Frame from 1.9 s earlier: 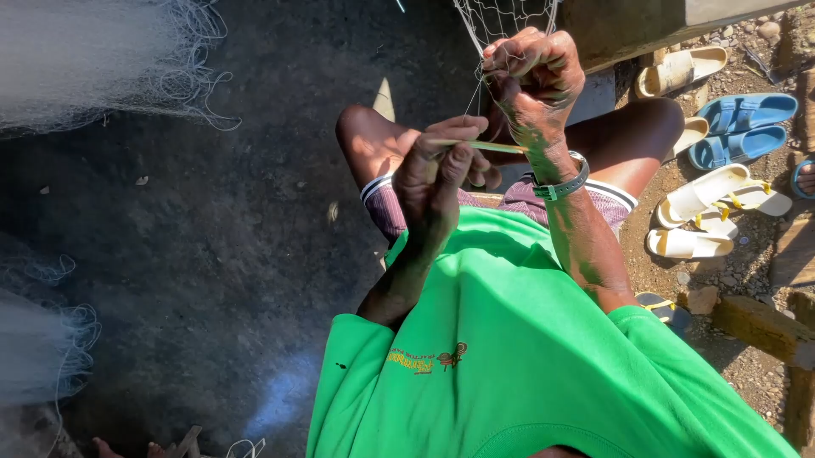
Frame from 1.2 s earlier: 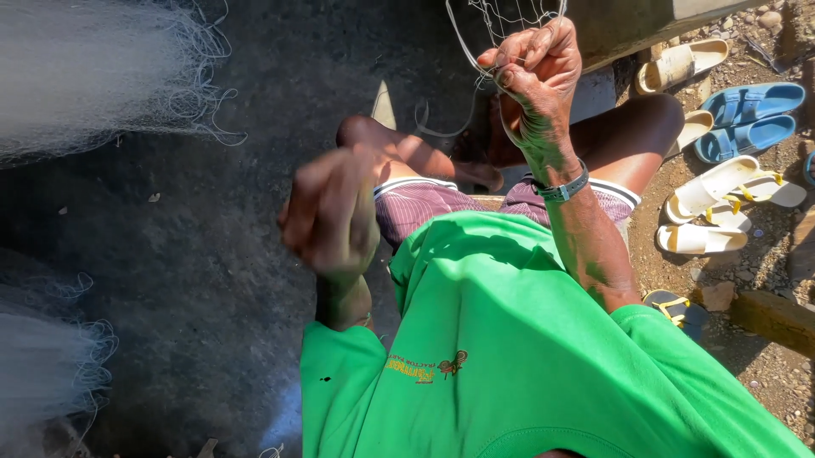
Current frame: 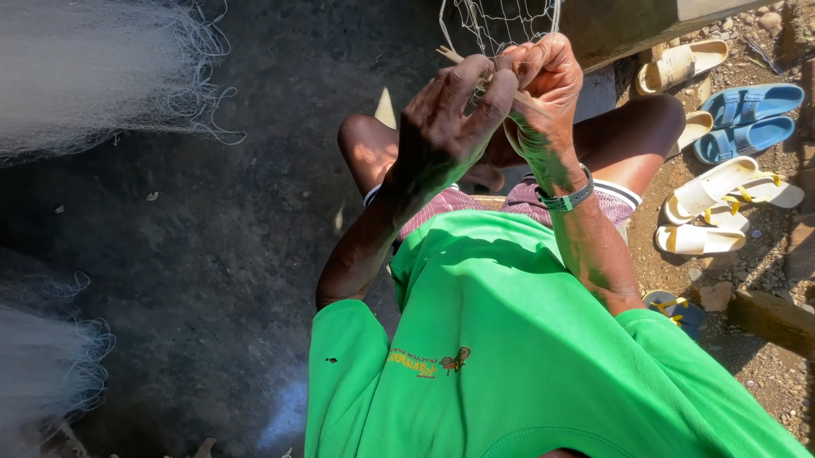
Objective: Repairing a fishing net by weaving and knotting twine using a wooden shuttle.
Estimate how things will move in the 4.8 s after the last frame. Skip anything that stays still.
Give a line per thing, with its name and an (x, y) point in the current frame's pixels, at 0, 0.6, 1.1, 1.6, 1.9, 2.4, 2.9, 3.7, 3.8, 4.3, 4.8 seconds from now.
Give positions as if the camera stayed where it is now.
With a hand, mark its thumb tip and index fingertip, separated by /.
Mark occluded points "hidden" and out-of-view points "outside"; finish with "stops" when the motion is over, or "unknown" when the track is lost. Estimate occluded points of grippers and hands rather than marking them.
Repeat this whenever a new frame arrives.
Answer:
wooden netting shuttle: (481, 73) (502, 147) (513, 140) (508, 138) (492, 134) (454, 120) (472, 141) (268, 309) (167, 366) hidden hidden
white fishing net with edge cord: (504, 23) (520, 20) (519, 15) (511, 20) (510, 19) (505, 21) (505, 35) (493, 37) (495, 40) (497, 6) outside
left hand: (498, 71)/(509, 71) (494, 135)/(514, 139) (502, 128)/(522, 136) (494, 128)/(513, 134) (478, 123)/(496, 126) (456, 129)/(446, 98) (470, 138)/(477, 138) (307, 304)/(321, 287) (242, 320)/(234, 339) unknown
right hand: (495, 76)/(532, 74) (505, 65)/(544, 64) (500, 66)/(540, 72) (496, 71)/(530, 78) (492, 72)/(528, 78) (487, 79)/(526, 78) (494, 87)/(530, 81) (470, 91)/(523, 86) (476, 92)/(522, 89) (493, 84)/(529, 66) (597, 68)/(628, 60)

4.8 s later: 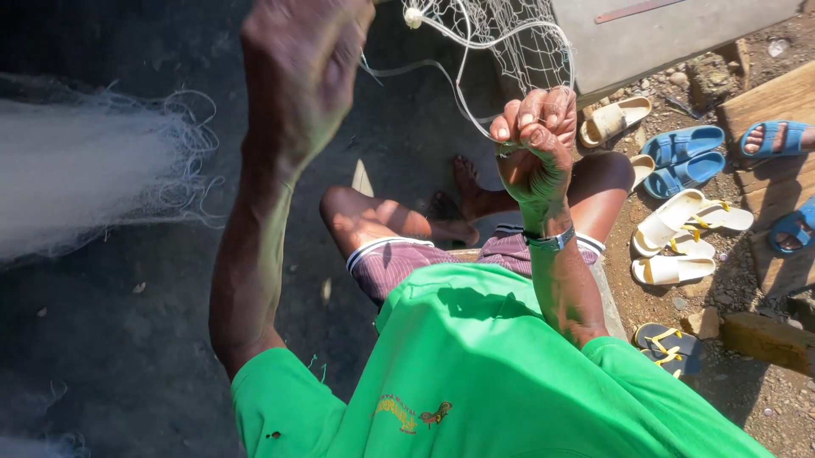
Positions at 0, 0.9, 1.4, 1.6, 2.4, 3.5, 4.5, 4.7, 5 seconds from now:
wooden netting shuttle: hidden (472, 113) (515, 128) (481, 107) (503, 94) (539, 141) (519, 232) (482, 218) (438, 159)
white fishing net with edge cord: (525, 48) (507, 63) (497, 59) (501, 63) (507, 65) (506, 63) (481, 77) (481, 86) (475, 89)
left hand: (386, 11)/(393, 11) (464, 79)/(452, 97) (492, 107)/(515, 111) (460, 90)/(468, 96) (474, 56)/(471, 87) (515, 119)/(533, 128) (534, 237)/(536, 230) (485, 213)/(488, 206) (441, 157)/(443, 148)
right hand: (525, 134)/(550, 126) (523, 146)/(546, 132) (515, 149)/(529, 134) (522, 147)/(536, 136) (524, 154)/(538, 143) (527, 156)/(530, 139) (492, 165)/(513, 138) (487, 148)/(514, 137) (487, 151)/(510, 139)

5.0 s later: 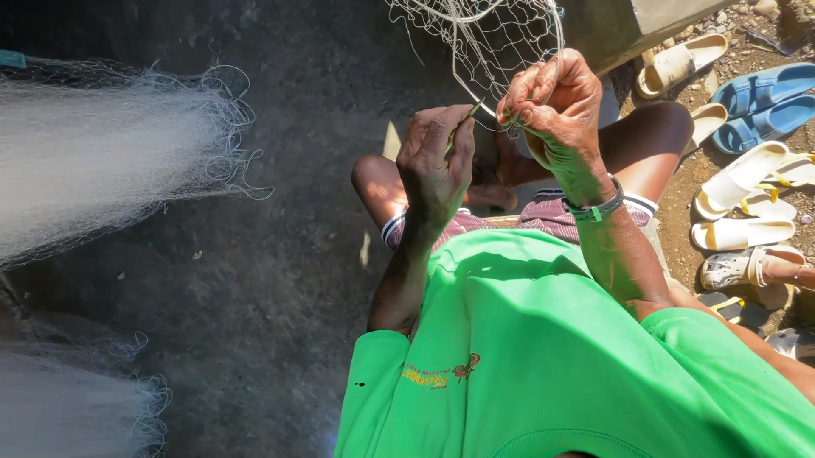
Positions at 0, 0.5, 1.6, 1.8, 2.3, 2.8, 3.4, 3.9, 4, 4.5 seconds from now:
wooden netting shuttle: (463, 122) (468, 118) (481, 119) (463, 137) (462, 144) (473, 140) (483, 135) (488, 132) (489, 131) (496, 125)
white fishing net with edge cord: (504, 38) (497, 45) (457, 51) (434, 71) (437, 83) (451, 86) (471, 73) (478, 71) (479, 69) (485, 57)
left hand: (467, 119)/(469, 109) (469, 121)/(472, 110) (451, 205)/(460, 204) (459, 196)/(456, 190) (469, 195)/(466, 184) (483, 186)/(477, 181) (490, 176)/(487, 173) (498, 174)/(498, 176) (496, 174)/(497, 176) (490, 169)/(488, 169)
right hand: (518, 110)/(545, 94) (506, 111)/(533, 101) (484, 109)/(494, 97) (464, 127)/(474, 120) (472, 127)/(474, 120) (482, 126)/(485, 120) (496, 118)/(501, 113) (502, 117)/(507, 113) (503, 116)/(508, 112) (507, 103)/(514, 100)

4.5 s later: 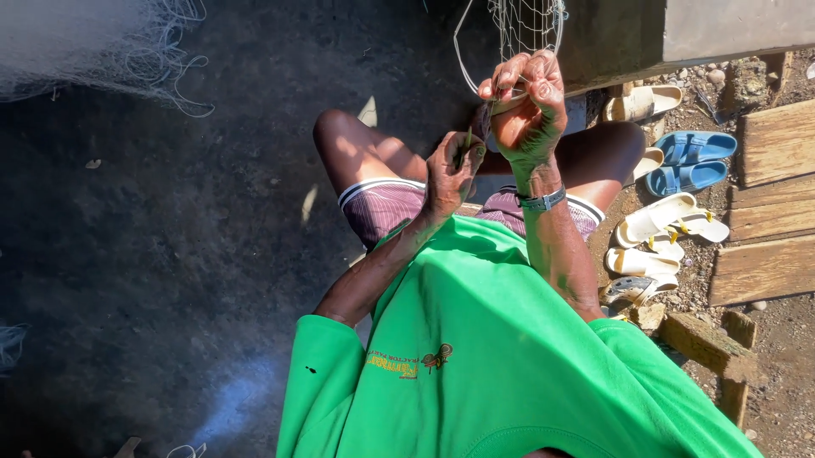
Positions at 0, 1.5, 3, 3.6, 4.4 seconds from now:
wooden netting shuttle: (509, 103) (555, 218) (487, 261) (350, 121) (527, 56)
white fishing net with edge cord: (522, 25) (591, 13) (523, 3) (545, 21) (566, 5)
left hand: (479, 149)/(477, 149) (569, 192)/(610, 177) (486, 243)/(501, 240) (345, 129)/(340, 124) (538, 100)/(514, 61)
right hand: (530, 83)/(534, 83) (564, 90)/(593, 107) (501, 63)/(540, 73) (544, 77)/(548, 69) (579, 73)/(568, 77)

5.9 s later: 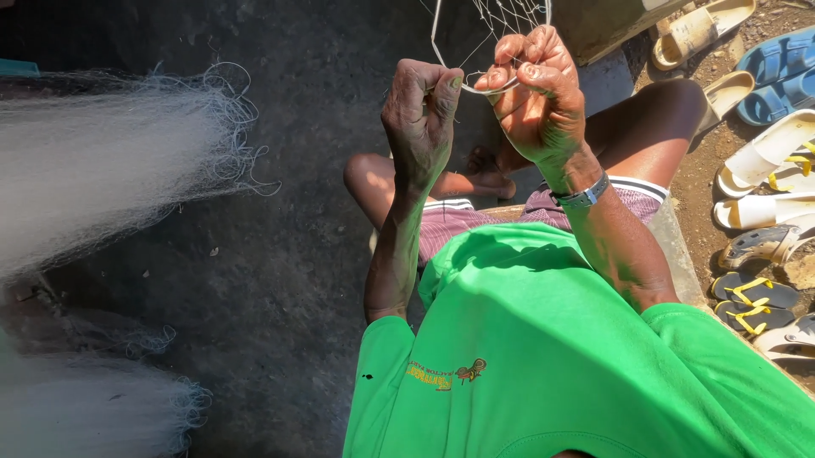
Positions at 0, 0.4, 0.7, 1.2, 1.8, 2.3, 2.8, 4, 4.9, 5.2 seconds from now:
wooden netting shuttle: (507, 87) (485, 87) (487, 96) (510, 93) (472, 66) (480, 74) (478, 89) (435, 121) (251, 38) (373, 75)
white fishing net with edge cord: (504, 20) (491, 9) (489, 16) (510, 0) (516, 6) (516, 10) (502, 12) (495, 7) (489, 10) (481, 17)
left hand: (455, 76)/(451, 90) (453, 69)/(450, 79) (433, 85)/(440, 87) (497, 93)/(500, 73) (455, 59)/(433, 63) (460, 71)/(451, 66) (460, 90)/(456, 76) (430, 134)/(433, 125) (233, 40)/(250, 29) (396, 89)/(390, 93)
right hand: (520, 73)/(534, 60) (502, 73)/(522, 47) (502, 75)/(521, 54) (527, 66)/(543, 52) (537, 63)/(551, 50) (536, 65)/(549, 56) (530, 69)/(540, 56) (511, 61)/(537, 57) (511, 69)/(527, 58) (490, 79)/(516, 65)

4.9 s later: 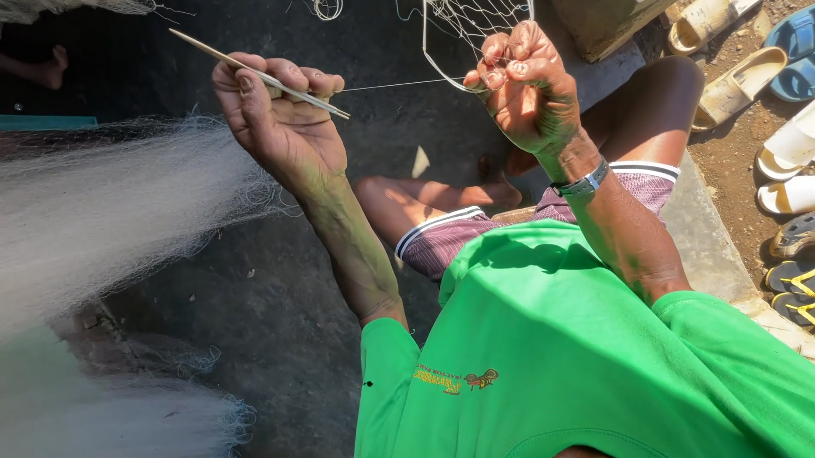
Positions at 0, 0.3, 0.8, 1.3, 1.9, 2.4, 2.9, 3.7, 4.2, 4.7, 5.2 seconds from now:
wooden netting shuttle: (260, 74) (369, 93) (404, 135) (441, 172) (379, 176) (300, 179) (260, 67) hidden hidden hidden hidden
white fishing net with edge cord: (476, 20) (470, 28) (462, 41) (460, 50) (461, 50) (462, 37) (463, 28) (486, 24) (346, 111) (471, 35) (467, 57)
left hand: (244, 77)/(259, 66) (390, 104)/(388, 108) (434, 115)/(438, 120) (458, 143)/(453, 147) (399, 173)/(421, 168) (265, 183)/(328, 172) (222, 53)/(280, 53) (389, 96)/(379, 72) unknown
right hand: (504, 72)/(518, 61) (485, 84)/(509, 68) (474, 89)/(498, 74) (470, 96)/(491, 83) (480, 78)/(497, 73) (475, 85)/(496, 72) (481, 80)/(499, 66) (497, 62)/(507, 52) (424, 120)/(430, 107) (491, 65)/(495, 58) (481, 99)/(491, 82)

